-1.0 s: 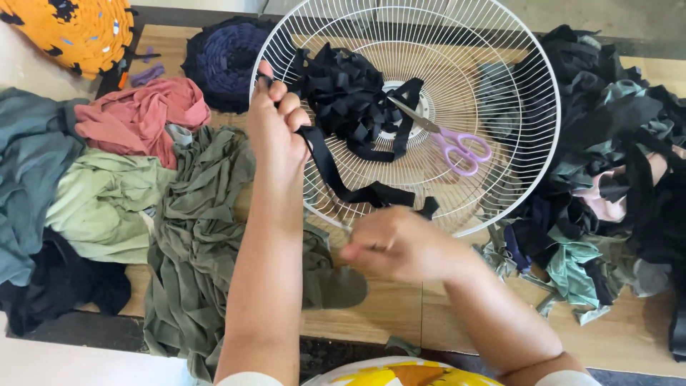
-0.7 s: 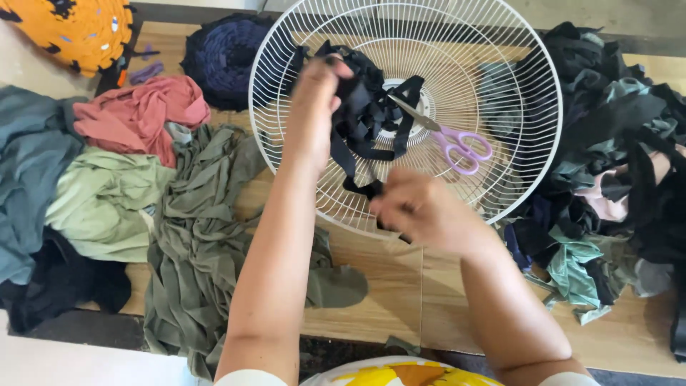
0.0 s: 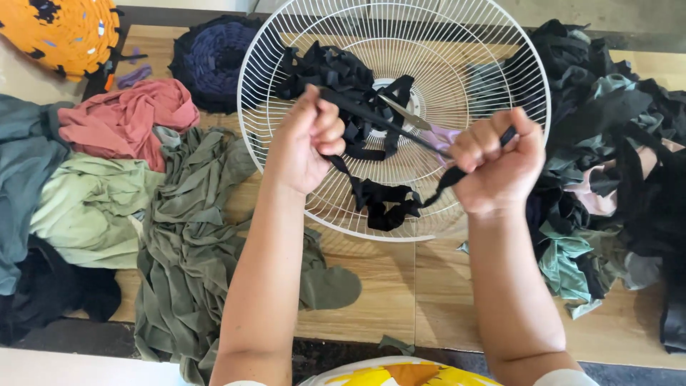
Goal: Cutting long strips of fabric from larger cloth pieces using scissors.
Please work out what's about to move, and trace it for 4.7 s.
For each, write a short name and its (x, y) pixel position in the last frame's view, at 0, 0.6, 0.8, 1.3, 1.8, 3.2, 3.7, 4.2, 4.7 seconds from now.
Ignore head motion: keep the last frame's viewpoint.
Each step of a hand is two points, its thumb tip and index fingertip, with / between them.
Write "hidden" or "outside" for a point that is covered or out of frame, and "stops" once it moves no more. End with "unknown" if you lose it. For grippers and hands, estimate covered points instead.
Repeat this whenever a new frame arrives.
long black fabric strip: (386, 198) (371, 188) (390, 198) (386, 205) (393, 204) (403, 195) (394, 194) (406, 201) (422, 195)
left hand: (315, 89)/(320, 114) (334, 78)/(344, 97) (415, 133)/(404, 148) (260, 112)/(270, 130) (380, 142)/(385, 167) (291, 113)/(298, 132) (333, 123)/(340, 127) (266, 117)/(280, 133) (389, 148)/(398, 145)
right hand: (525, 110)/(515, 153) (357, 195)/(361, 182) (397, 152)/(398, 137) (522, 111)/(519, 141) (425, 146)/(425, 128) (542, 111)/(529, 134) (461, 129)/(446, 130) (544, 109)/(537, 131) (479, 126)/(494, 98)

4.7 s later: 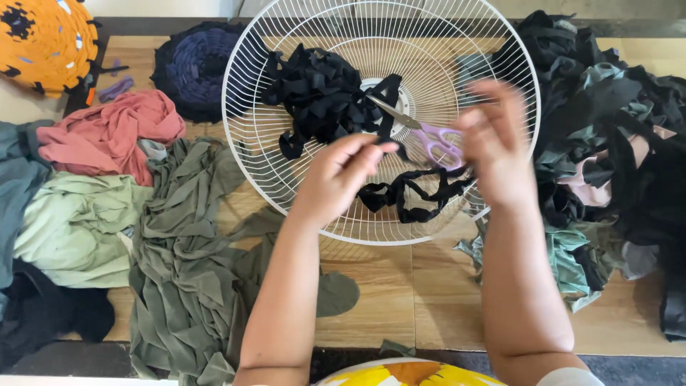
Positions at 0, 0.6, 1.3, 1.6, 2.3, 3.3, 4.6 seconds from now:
long black fabric strip: (409, 191) (405, 187) (407, 187) (410, 186) (399, 192) (421, 176) (424, 175)
left hand: (374, 146)/(384, 141) (222, 121)/(245, 144) (356, 152)/(362, 163) (297, 126)/(311, 130) (387, 164)/(383, 153) (377, 229)/(384, 223) (380, 238)/(392, 221)
right hand: (463, 119)/(476, 90) (574, 88)/(543, 123) (478, 106)/(468, 128) (542, 98)/(536, 124) (396, 156)/(392, 123) (404, 241)/(402, 227) (415, 233)/(410, 231)

